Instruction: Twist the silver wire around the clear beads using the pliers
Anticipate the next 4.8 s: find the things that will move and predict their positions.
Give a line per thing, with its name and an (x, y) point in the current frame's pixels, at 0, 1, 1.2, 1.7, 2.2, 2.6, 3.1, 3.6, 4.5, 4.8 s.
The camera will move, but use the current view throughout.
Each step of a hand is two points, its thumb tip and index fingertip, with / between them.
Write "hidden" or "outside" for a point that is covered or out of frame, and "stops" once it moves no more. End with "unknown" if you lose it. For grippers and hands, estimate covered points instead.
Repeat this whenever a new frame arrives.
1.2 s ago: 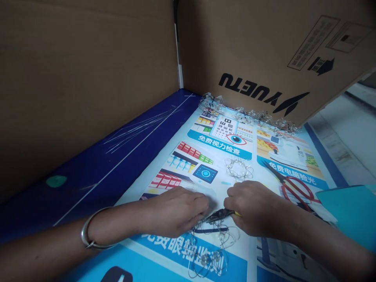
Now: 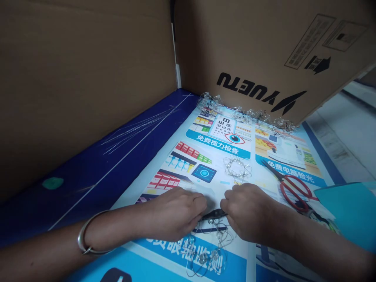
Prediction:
yellow-handled needle-nose pliers: (220, 213) (220, 214) (219, 214) (219, 214) (236, 205) (230, 209) (231, 210) (232, 209) (249, 208) (248, 222)
silver wire ring with clear beads: (207, 246) (205, 246) (205, 246) (204, 246) (205, 228) (203, 225) (204, 227) (204, 226) (212, 225) (212, 225)
left hand: (197, 215)/(198, 218) (195, 216)/(197, 218) (196, 215)/(197, 218) (195, 217)/(197, 219) (197, 204)/(195, 210) (195, 201)/(198, 205) (195, 208)/(197, 216) (180, 235)/(194, 229) (201, 238)/(199, 234) (199, 227)/(202, 229)
right hand: (230, 213)/(232, 216) (231, 214)/(232, 218) (231, 214)/(231, 218) (230, 213)/(232, 217) (248, 208)/(247, 213) (237, 211)/(234, 211) (235, 213)/(230, 204) (236, 213)/(231, 203) (256, 210)/(258, 214) (260, 227)/(258, 228)

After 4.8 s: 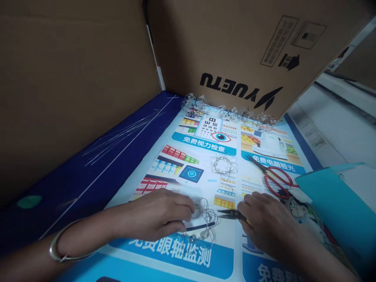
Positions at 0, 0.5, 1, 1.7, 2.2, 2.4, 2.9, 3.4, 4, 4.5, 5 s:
yellow-handled needle-nose pliers: (234, 214) (224, 210) (210, 210) (218, 208) (217, 207) (219, 205) (222, 210) (210, 207) (217, 204) (221, 203) (233, 213)
left hand: (185, 225)/(189, 227) (186, 222)/(186, 220) (180, 224)/(186, 217) (186, 219)/(188, 212) (184, 213)/(186, 211) (184, 214)/(187, 213) (184, 215)/(187, 216) (185, 213)/(186, 213) (186, 212)/(190, 218) (186, 212)/(199, 213) (187, 212)/(200, 203)
right hand: (245, 218)/(243, 218) (239, 210)/(230, 206) (225, 216)/(216, 205) (226, 210)/(223, 208) (227, 209)/(223, 206) (227, 207)/(226, 208) (228, 211)/(225, 208) (226, 212)/(213, 200) (230, 206)/(222, 202) (233, 205)/(228, 204) (244, 216)/(241, 216)

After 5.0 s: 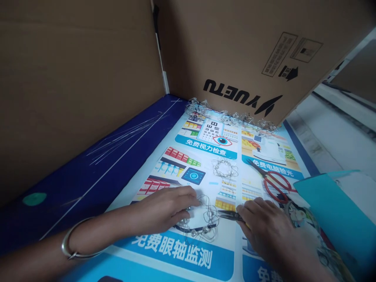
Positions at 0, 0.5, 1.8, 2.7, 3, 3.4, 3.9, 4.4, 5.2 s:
yellow-handled needle-nose pliers: (234, 215) (232, 219) (241, 212) (247, 221) (244, 219) (242, 217) (243, 216) (246, 220) (232, 217)
left hand: (189, 213)/(202, 205) (189, 212)/(201, 203) (188, 209)/(195, 204) (188, 207)/(195, 207) (188, 208)/(196, 207) (189, 208)/(196, 208) (188, 208)/(195, 208) (189, 208)/(196, 208) (188, 209)/(196, 212)
right hand: (244, 219)/(242, 219) (247, 224)/(238, 219) (257, 217)/(251, 221) (252, 225)/(257, 227) (248, 222)/(253, 224) (245, 219)/(249, 222) (247, 219)/(252, 224) (248, 223)/(261, 229) (250, 233)/(247, 233)

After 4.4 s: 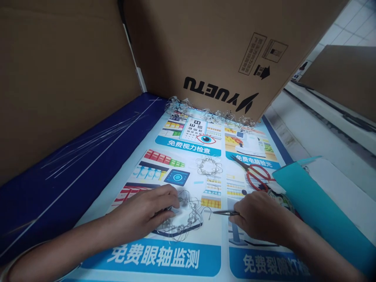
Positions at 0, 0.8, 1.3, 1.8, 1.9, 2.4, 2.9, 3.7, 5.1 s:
yellow-handled needle-nose pliers: (231, 213) (218, 212) (226, 208) (206, 194) (204, 194) (201, 197) (198, 204) (194, 208) (207, 201)
silver wire ring with clear beads: (181, 217) (181, 219) (182, 218) (177, 218) (175, 219) (172, 220) (170, 223) (170, 223) (181, 215)
left hand: (172, 211)/(180, 210) (171, 212)/(181, 213) (174, 211)/(179, 213) (178, 216)/(177, 208) (178, 212)/(175, 210) (177, 202)/(171, 213) (169, 204)/(164, 221) (169, 207)/(167, 225) (175, 208)/(175, 213)
right hand: (232, 216)/(245, 219) (235, 224)/(232, 225) (241, 212)/(242, 213) (220, 196)/(219, 201) (218, 196)/(217, 201) (210, 201)/(212, 204) (193, 210)/(199, 213) (187, 216)/(194, 218) (203, 206)/(210, 209)

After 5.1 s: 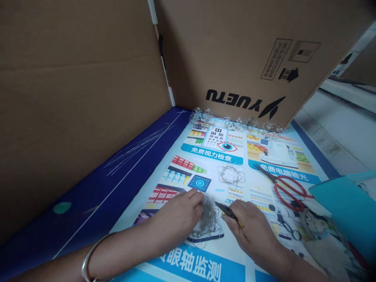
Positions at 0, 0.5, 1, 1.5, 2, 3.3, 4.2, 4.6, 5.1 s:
yellow-handled needle-nose pliers: (229, 211) (227, 213) (223, 209) (224, 209) (225, 206) (220, 201) (221, 200) (221, 201) (220, 204)
left hand: (197, 213)/(197, 219) (196, 208)/(200, 209) (199, 200)/(206, 200) (201, 202)/(211, 200) (202, 201)/(208, 203) (202, 197)/(206, 202) (201, 195)/(205, 200) (201, 200)/(206, 202) (204, 204)/(207, 208)
right hand: (225, 216)/(231, 221) (223, 218)/(229, 221) (224, 214)/(228, 213) (226, 213)/(229, 213) (228, 211)/(231, 210) (232, 198)/(231, 201) (227, 202)/(229, 202) (226, 203)/(229, 203) (229, 205)/(229, 207)

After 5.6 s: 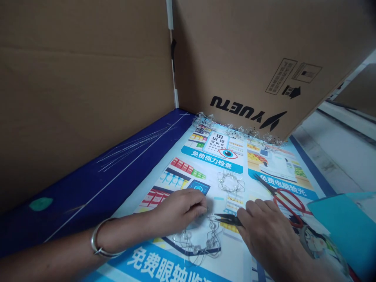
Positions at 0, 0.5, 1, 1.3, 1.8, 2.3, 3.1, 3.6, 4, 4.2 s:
yellow-handled needle-nose pliers: (233, 219) (218, 222) (217, 220) (216, 220) (214, 219) (214, 219) (214, 219) (214, 219) stops
silver wire ring with clear beads: (197, 236) (196, 242) (197, 238) (197, 239) (199, 239) (201, 237) (204, 233) (203, 232) stops
left hand: (204, 206)/(202, 212) (204, 209)/(201, 214) (203, 207)/(200, 214) (202, 209)/(200, 215) (204, 208)/(201, 214) (198, 218)/(203, 222) (196, 227)/(202, 226) (194, 225)/(201, 225) (198, 227)/(201, 228) (198, 223)/(200, 226)
right hand: (241, 223)/(242, 226) (231, 220)/(229, 224) (232, 221)/(229, 224) (232, 221)/(229, 223) (230, 221)/(227, 222) (230, 222)/(227, 221) (231, 222)/(226, 219) (231, 221)/(227, 219) stops

